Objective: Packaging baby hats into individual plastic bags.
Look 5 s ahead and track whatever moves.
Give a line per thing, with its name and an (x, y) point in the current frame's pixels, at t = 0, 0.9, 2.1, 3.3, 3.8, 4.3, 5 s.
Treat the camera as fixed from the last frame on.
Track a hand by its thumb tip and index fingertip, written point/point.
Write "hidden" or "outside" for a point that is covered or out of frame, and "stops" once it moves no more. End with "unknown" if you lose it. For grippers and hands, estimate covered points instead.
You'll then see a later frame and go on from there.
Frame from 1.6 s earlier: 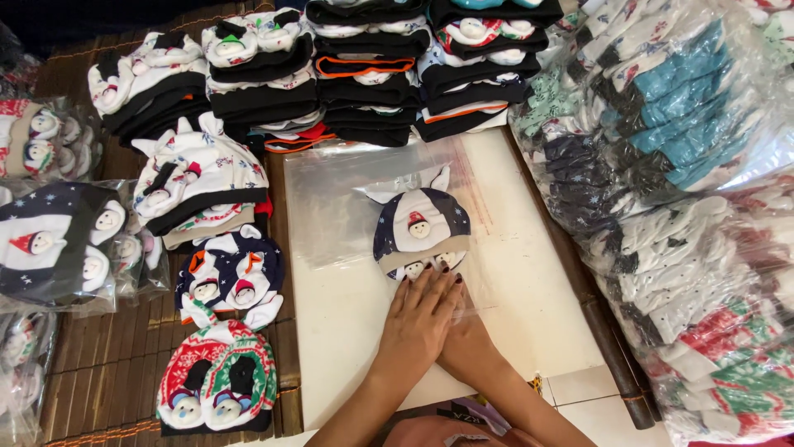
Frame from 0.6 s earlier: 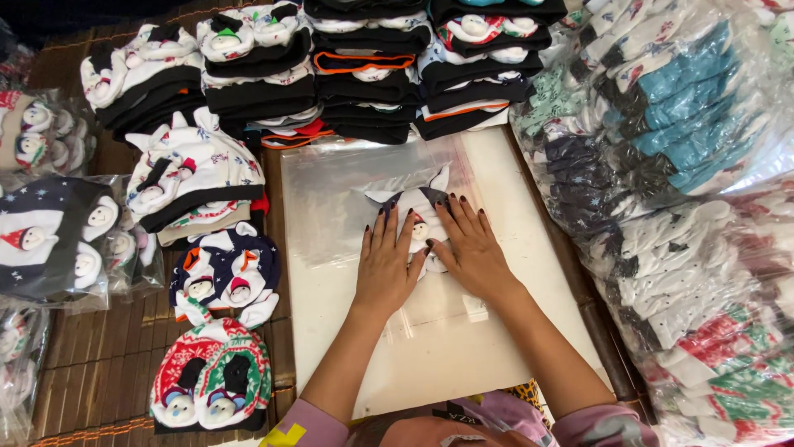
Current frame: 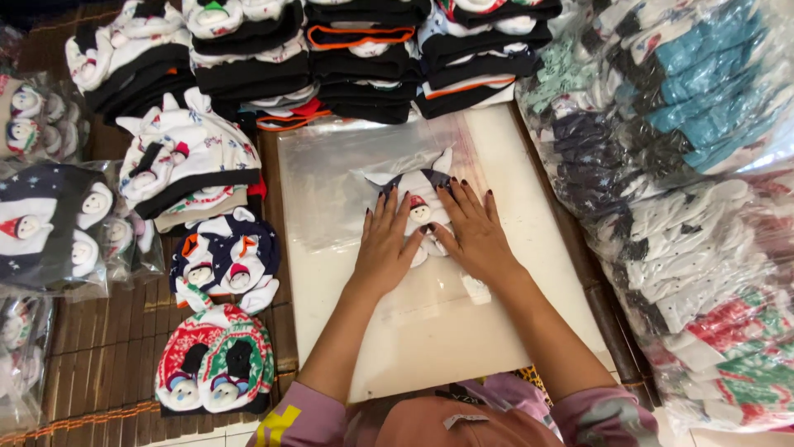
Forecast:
navy penguin hat set in clear bag: (419, 209) (419, 213) (420, 189) (421, 200) (427, 195) (434, 207) (403, 199)
left hand: (421, 232)/(408, 195) (374, 279)/(377, 271) (359, 227)/(357, 220) (391, 234)/(368, 205) (389, 221)/(373, 195) (406, 241)/(398, 219) (355, 238)/(339, 200)
right hand: (432, 227)/(439, 188) (494, 244)/(490, 246) (496, 203)/(495, 201) (471, 214)/(471, 195) (475, 215)/(484, 194) (486, 210)/(493, 192) (517, 195)/(543, 142)

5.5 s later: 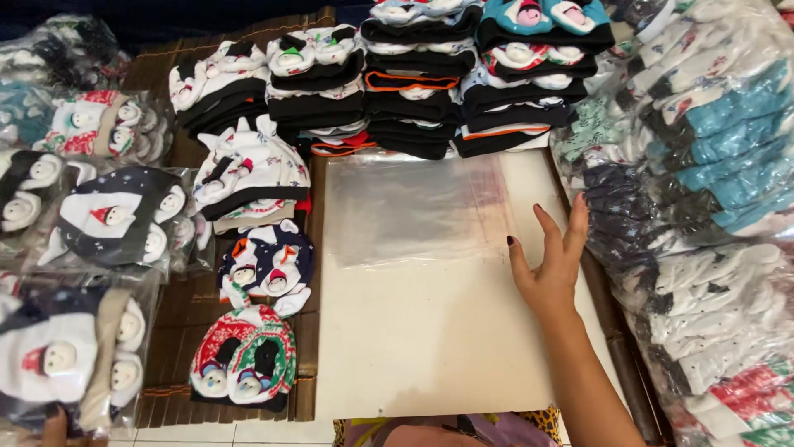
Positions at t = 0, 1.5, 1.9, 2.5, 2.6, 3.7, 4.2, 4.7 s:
navy penguin hat set in clear bag: (60, 355) (145, 334) (149, 329) stops
clear plastic bag: (419, 211) (419, 211) (419, 211) (422, 225) (425, 256) (440, 305) (440, 295) (444, 302)
left hand: (46, 404)/(42, 387) (125, 375)/(119, 369) (128, 365)/(112, 351) (383, 299)/(383, 276) (382, 270)/(373, 253) (383, 228)/(391, 224) (369, 224)/(376, 222) (382, 229)/(390, 229)
right hand: (515, 239)/(534, 208) (467, 253)/(468, 243) (473, 256)/(465, 237) (461, 290)/(456, 278) (438, 337)/(430, 325) (490, 220)/(484, 215) (510, 210)/(505, 211) (487, 220)/(480, 217)

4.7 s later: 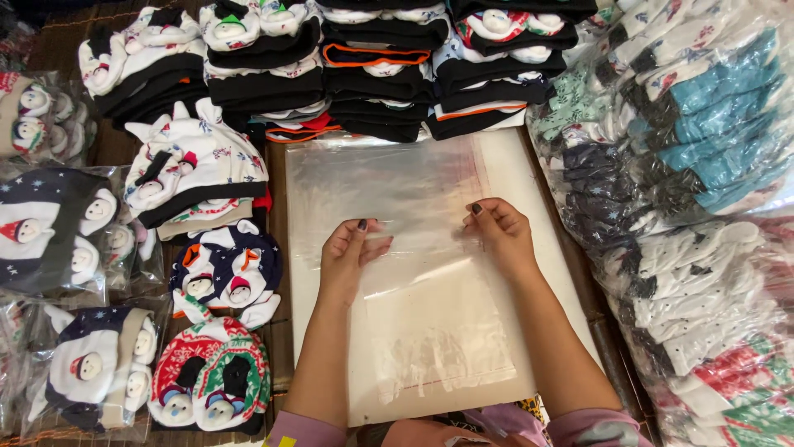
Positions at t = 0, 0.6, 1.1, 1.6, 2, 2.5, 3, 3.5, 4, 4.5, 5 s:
clear plastic bag: (434, 302) (436, 298) (441, 297) (441, 297) (441, 297) (441, 297) (441, 297) (430, 287) (438, 348) stops
red and green patterned baby hat: (210, 368) (210, 368) (210, 368) (210, 368) (210, 368) (220, 364) (216, 356) (154, 382) (307, 240) (410, 240) (405, 245)
green patterned baby bootie: (232, 386) (232, 386) (232, 386) (232, 386) (232, 386) (257, 384) hidden hidden hidden (429, 259) (438, 239)
red patterned baby bootie: (181, 384) (181, 384) (181, 384) (181, 384) (181, 384) (189, 376) hidden hidden hidden (388, 233) (381, 240)
left hand: (361, 225)/(370, 224) (403, 248)/(400, 220) (410, 255)/(405, 229) (394, 271)/(389, 239) (288, 409)/(237, 359) (278, 391)/(246, 357) (211, 376)/(195, 358) (88, 432)/(82, 408) (301, 264)/(283, 236) (392, 280)/(394, 239) (384, 281)/(385, 248)
right hand: (475, 210)/(467, 206) (470, 205)/(478, 184) (467, 225)/(458, 214) (498, 213)/(522, 174) (497, 221)/(501, 191) (496, 227)/(492, 206) (438, 294)/(437, 246) (393, 300)/(395, 260) (470, 236)/(462, 218) (428, 281)/(433, 249) (439, 246)/(438, 235)

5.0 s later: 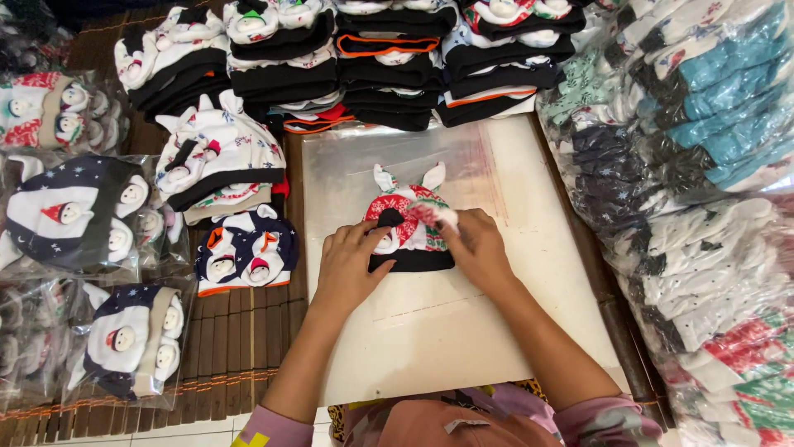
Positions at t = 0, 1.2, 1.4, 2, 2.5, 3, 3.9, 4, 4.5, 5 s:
red and green patterned baby hat: (411, 228) (426, 202) (423, 204) (422, 207) (415, 202) (414, 204) (427, 201) (428, 199) (411, 199) (410, 194)
green patterned baby bootie: (440, 220) (430, 233) (425, 233) (450, 237) (439, 232) (439, 234) (428, 229) (427, 228) (420, 225) (420, 225)
red patterned baby bootie: (387, 223) (395, 196) (393, 193) (398, 210) (393, 207) (392, 209) (404, 209) (406, 207) (478, 173) (395, 229)
left hand: (390, 263)/(390, 231) (400, 207)/(393, 188) (404, 208)/(397, 187) (411, 254)/(397, 206) (403, 249)/(388, 204) (400, 248)/(387, 205) (404, 253)/(385, 203) (407, 254)/(386, 203) (410, 237)/(401, 228) (390, 231)/(382, 222)
right hand: (443, 228)/(442, 218) (426, 246)/(416, 237) (427, 245)/(415, 234) (461, 238)/(458, 224) (451, 240)/(446, 225) (458, 237)/(451, 227) (396, 246)/(390, 223) (402, 238)/(396, 220) (471, 189)/(487, 188) (401, 258)/(399, 251)

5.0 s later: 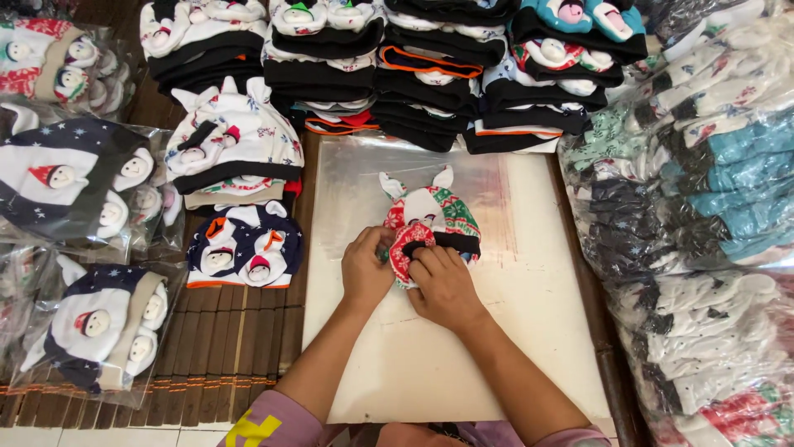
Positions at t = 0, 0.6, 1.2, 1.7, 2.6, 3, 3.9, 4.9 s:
green patterned baby bootie: (469, 258) (469, 258) (469, 258) (469, 258) (447, 262) (449, 260) (460, 257) (460, 258)
red patterned baby bootie: (412, 251) (412, 267) (416, 268) (416, 268) (416, 268) (416, 268) (416, 268) (419, 262)
right hand: (412, 280)/(413, 273) (413, 280)/(411, 256) (471, 252)/(477, 227) (477, 261)/(479, 235) (440, 274)/(446, 259) (427, 269)/(424, 265) (440, 270)/(436, 258) (417, 274)/(425, 266)

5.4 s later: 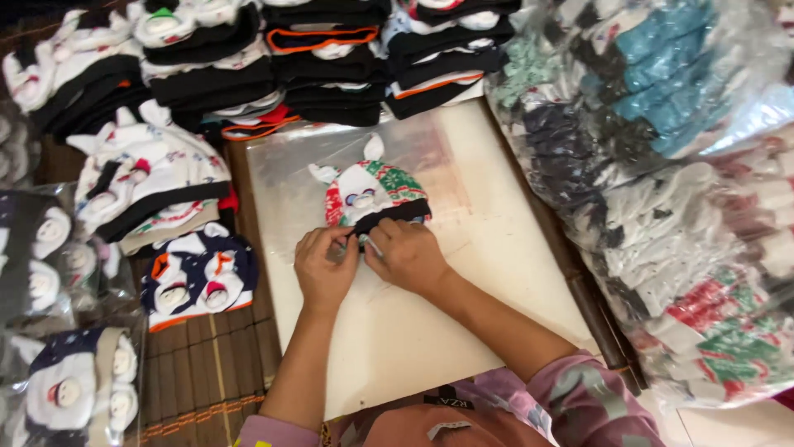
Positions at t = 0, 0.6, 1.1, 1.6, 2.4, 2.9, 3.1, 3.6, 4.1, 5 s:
left hand: (354, 239)/(352, 235) (346, 251)/(352, 235) (358, 243)/(356, 236) (371, 246)/(366, 239) (368, 244)/(364, 237) (368, 244)/(365, 238) (369, 244)/(366, 238) (358, 243)/(363, 219) (371, 250)/(363, 225) (367, 244)/(363, 245)
right hand: (364, 248)/(375, 242) (406, 240)/(401, 226) (423, 243)/(423, 225) (432, 234)/(434, 222) (405, 254)/(406, 233) (403, 253)/(406, 244) (396, 257)/(392, 245) (438, 216)/(429, 207) (408, 251)/(392, 243) (397, 252)/(390, 236)

